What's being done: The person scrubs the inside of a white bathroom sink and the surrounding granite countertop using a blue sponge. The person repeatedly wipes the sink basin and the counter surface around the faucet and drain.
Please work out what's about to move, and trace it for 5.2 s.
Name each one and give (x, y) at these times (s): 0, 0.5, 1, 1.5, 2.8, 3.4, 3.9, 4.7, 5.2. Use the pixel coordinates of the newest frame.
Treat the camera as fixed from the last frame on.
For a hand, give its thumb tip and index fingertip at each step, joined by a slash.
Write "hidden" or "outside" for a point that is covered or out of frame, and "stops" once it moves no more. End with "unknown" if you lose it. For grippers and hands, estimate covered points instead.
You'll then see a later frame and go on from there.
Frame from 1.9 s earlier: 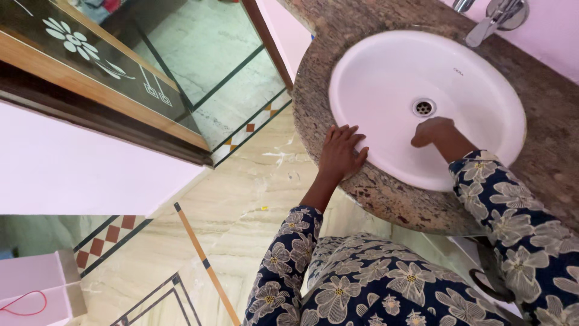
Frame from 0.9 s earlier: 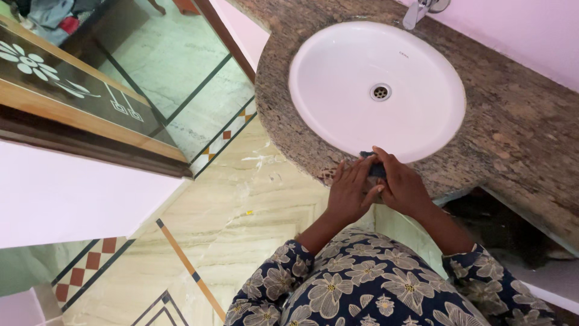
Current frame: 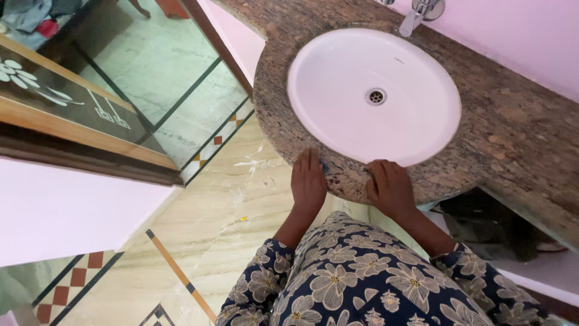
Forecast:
blue sponge: (322, 166) (277, 97) (277, 62) (331, 167) (388, 21) (317, 6) (307, 18) outside (307, 42)
left hand: (321, 166)/(314, 148) (276, 92)/(274, 74) (275, 62)/(271, 44) (329, 169)/(340, 142) (320, 59)/(327, 28) (312, 28)/outside (295, 51)/(313, 25) (232, 22)/outside (287, 79)/(305, 49)
right hand: (371, 181)/(372, 169) (365, 177)/(366, 168) (378, 173)/(377, 161) (388, 169)/(390, 158) (375, 37)/(401, 16) (308, 42)/(327, 13) (287, 43)/(306, 22) (298, 49)/(311, 35) (305, 47)/(314, 31)

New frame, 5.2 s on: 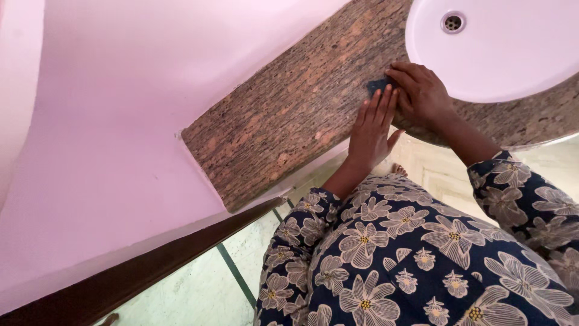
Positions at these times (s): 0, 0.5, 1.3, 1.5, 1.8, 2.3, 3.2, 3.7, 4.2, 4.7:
blue sponge: (378, 88) (284, 150) (358, 78) (322, 104) (215, 126) (235, 89) (189, 123) (371, 22) (391, 82) (506, 110)
left hand: (404, 129)/(393, 92) (303, 176)/(295, 156) (392, 109)/(364, 82) (335, 117)/(317, 101) (235, 131)/(209, 122) (290, 81)/(238, 82) (234, 117)/(190, 119) (391, 54)/(374, 23) (403, 115)/(395, 84) (502, 135)/(497, 101)
right hand: (399, 90)/(391, 71) (411, 94)/(404, 77) (406, 95)/(398, 75) (409, 99)/(402, 80) (416, 100)/(411, 82) (405, 96)/(398, 76) (400, 97)/(395, 75) (399, 92)/(411, 52) (412, 142)/(409, 110) (508, 144)/(516, 117)

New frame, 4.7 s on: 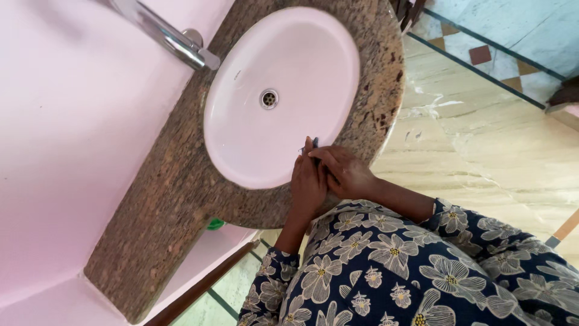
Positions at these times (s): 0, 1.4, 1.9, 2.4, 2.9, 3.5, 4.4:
blue sponge: (311, 146) (318, 152) (324, 93) (330, 140) (338, 102) (339, 41) (322, 56)
left hand: (322, 163)/(306, 139) (338, 184)/(323, 164) (337, 124)/(328, 102) (346, 177)/(336, 153) (348, 142)/(341, 115) (345, 84)/(339, 54) (333, 92)/(323, 66)
right hand: (326, 170)/(313, 152) (340, 177)/(328, 159) (337, 115)/(328, 91) (347, 170)/(336, 146) (348, 139)/(343, 109) (347, 82)/(344, 48) (333, 84)/(327, 59)

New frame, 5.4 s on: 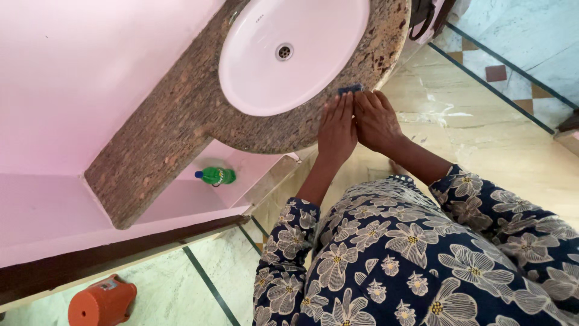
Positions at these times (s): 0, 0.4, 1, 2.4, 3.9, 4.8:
blue sponge: (350, 91) (363, 53) outside (236, 150) (378, 17) (324, 140)
left hand: (353, 118)/(348, 92) (373, 90)/(366, 58) (380, 38)/outside (261, 171)/(240, 153) (381, 53)/(377, 23) (326, 159)/(320, 140)
right hand: (357, 119)/(351, 96) (375, 89)/(369, 56) (375, 32)/outside (261, 172)/(242, 149) (382, 56)/(385, 18) (341, 150)/(327, 135)

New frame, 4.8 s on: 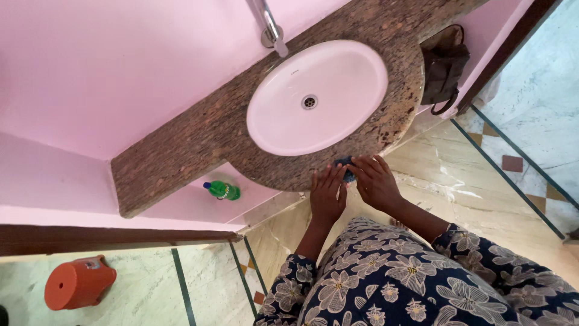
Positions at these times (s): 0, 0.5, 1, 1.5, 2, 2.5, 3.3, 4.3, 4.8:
blue sponge: (346, 168) (291, 173) (327, 162) (410, 91) (393, 25) (389, 25) hidden (254, 170) (254, 176)
left hand: (345, 183)/(343, 166) (295, 190)/(289, 174) (325, 180)/(317, 158) (336, 146)/(324, 133) (334, 140)/(321, 130) (328, 139)/(324, 138) (339, 147)/(326, 134) (274, 170)/(259, 163) (274, 168)/(259, 165)
right hand: (359, 180)/(351, 164) (311, 188)/(297, 171) (341, 170)/(334, 153) (398, 105)/(420, 84) (382, 46)/(399, 13) (385, 52)/(393, 18) (339, 160)/(329, 137) (349, 151)/(339, 145) (351, 150)/(343, 146)

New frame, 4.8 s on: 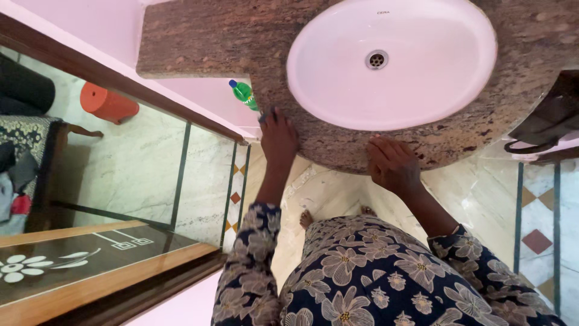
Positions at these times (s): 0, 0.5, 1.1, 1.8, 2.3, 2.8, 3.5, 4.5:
blue sponge: (265, 118) (357, 151) (266, 82) (282, 106) (374, 155) (469, 122) outside (523, 70)
left hand: (290, 122)/(277, 109) (366, 173)/(371, 154) (263, 87)/(265, 72) (297, 121)/(293, 104) (369, 179)/(372, 149) (351, 146)/(350, 122) (346, 142)/(349, 129) (345, 144)/(347, 132)
right hand: (376, 154)/(370, 145) (373, 155)/(369, 143) (373, 161)/(370, 153) (373, 160)/(371, 152) (384, 159)/(386, 139) (459, 151)/(465, 126) (483, 40)/outside (475, 102)/(513, 72)

